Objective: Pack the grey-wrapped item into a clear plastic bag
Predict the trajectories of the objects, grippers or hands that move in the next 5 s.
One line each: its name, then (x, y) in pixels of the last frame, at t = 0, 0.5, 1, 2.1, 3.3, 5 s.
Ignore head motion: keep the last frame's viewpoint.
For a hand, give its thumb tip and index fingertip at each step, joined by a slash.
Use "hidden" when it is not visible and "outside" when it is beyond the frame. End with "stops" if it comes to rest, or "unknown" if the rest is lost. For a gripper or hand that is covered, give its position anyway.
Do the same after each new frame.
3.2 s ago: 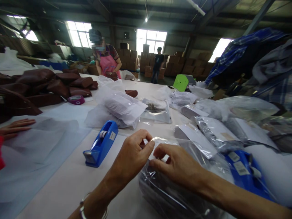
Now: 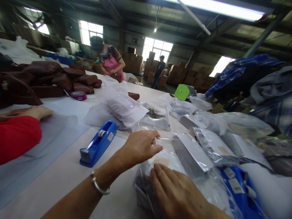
grey-wrapped item in clear plastic bag: (164, 186) (166, 194) (170, 195) (174, 188) (170, 188) outside
left hand: (157, 145)/(159, 141) (158, 144)/(160, 149) (160, 147)/(162, 151) (148, 166)/(154, 151) (152, 135)/(149, 137) outside
right hand: (162, 186)/(152, 174) (162, 172)/(155, 172) (157, 157)/(152, 158) (159, 150)/(154, 153) (227, 205)/(243, 209) unknown

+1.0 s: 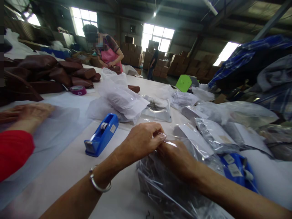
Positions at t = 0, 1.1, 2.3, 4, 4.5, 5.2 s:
grey-wrapped item in clear plastic bag: (171, 179) (175, 173) (172, 173) (177, 199) (169, 196) (163, 194)
left hand: (161, 136)/(163, 140) (150, 154)/(155, 141) (153, 125)/(150, 127) outside unknown
right hand: (159, 146)/(154, 147) (161, 140)/(155, 142) (227, 187)/(242, 190) unknown

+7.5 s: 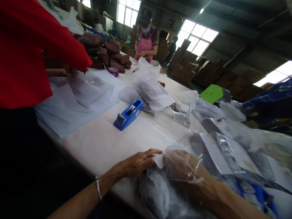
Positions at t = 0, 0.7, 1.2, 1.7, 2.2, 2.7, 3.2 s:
grey-wrapped item in clear plastic bag: (167, 186) (174, 186) (175, 180) (176, 180) (175, 177) (177, 180) (193, 187)
left hand: (155, 161)/(163, 152) (156, 164)/(164, 157) (158, 163)/(166, 161) (159, 161)/(166, 159) (158, 158)/(164, 158) (169, 169)/(171, 171) (191, 169)/(185, 159)
right hand: (169, 164)/(166, 167) (182, 165)/(177, 164) (181, 160)/(178, 160) (181, 162)/(179, 163) (197, 173)/(188, 168) (199, 179)/(176, 171) outside/(246, 181)

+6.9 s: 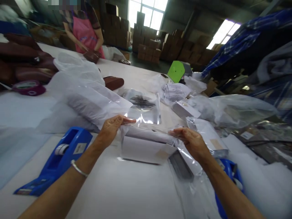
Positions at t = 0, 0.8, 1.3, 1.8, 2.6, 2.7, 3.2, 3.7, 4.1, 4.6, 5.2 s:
grey-wrapped item in clear plastic bag: (147, 145) (141, 209) (144, 209) (143, 211) (144, 218) (144, 217) outside outside outside outside outside
left hand: (122, 118)/(131, 123) outside outside outside (102, 215)/(101, 215) (104, 205)/(102, 207) outside unknown
right hand: (185, 131)/(175, 134) outside outside outside outside/(175, 217) outside/(175, 213) outside/(174, 213) outside/(96, 202) (22, 189)/(31, 188) (12, 199)/(46, 175) outside

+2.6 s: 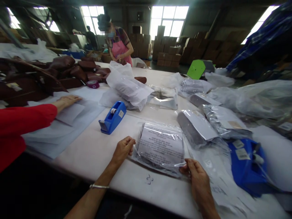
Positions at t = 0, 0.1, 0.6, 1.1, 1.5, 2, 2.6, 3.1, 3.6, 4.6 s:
grey-wrapped item in clear plastic bag: (161, 149) (160, 149) (161, 151) (158, 149) (155, 148) (155, 146) (155, 147) (160, 150) stops
left hand: (136, 140)/(134, 144) (137, 138)/(135, 142) (165, 157)/(169, 152) unknown
right hand: (187, 159)/(185, 162) (187, 159)/(185, 160) (185, 160)/(184, 160) (131, 127)/(135, 125) (101, 119)/(103, 121) (98, 122)/(108, 119) (276, 164)/(276, 170) (277, 177)/(280, 184) (266, 196)/(269, 198) (173, 146)/(177, 123)

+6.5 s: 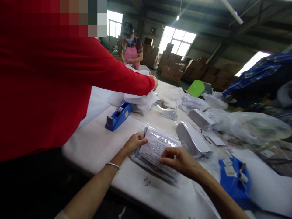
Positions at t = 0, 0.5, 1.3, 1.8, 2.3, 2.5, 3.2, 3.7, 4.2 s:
grey-wrapped item in clear plastic bag: (157, 153) (158, 159) (174, 132) (164, 144) stops
clear sleeve of labels with handwriting: (209, 192) (209, 192) (209, 192) (209, 192) (209, 192) (209, 192) (209, 192) (204, 186) (210, 195)
left hand: (149, 140)/(141, 141) (148, 141)/(141, 141) (152, 133)/(152, 122) (145, 136)/(148, 128) (147, 149)/(155, 144) (148, 145)/(155, 140) (149, 141)/(156, 135) (191, 187)/(184, 169) (206, 169)/(200, 172)
right hand: (164, 159)/(166, 162) (149, 148)/(146, 136) (200, 132)/(192, 135) (184, 150)/(184, 146) (179, 157)/(179, 148) (171, 136)/(173, 129) (192, 145)/(194, 146) (207, 163)/(202, 162) (227, 184)/(224, 178)

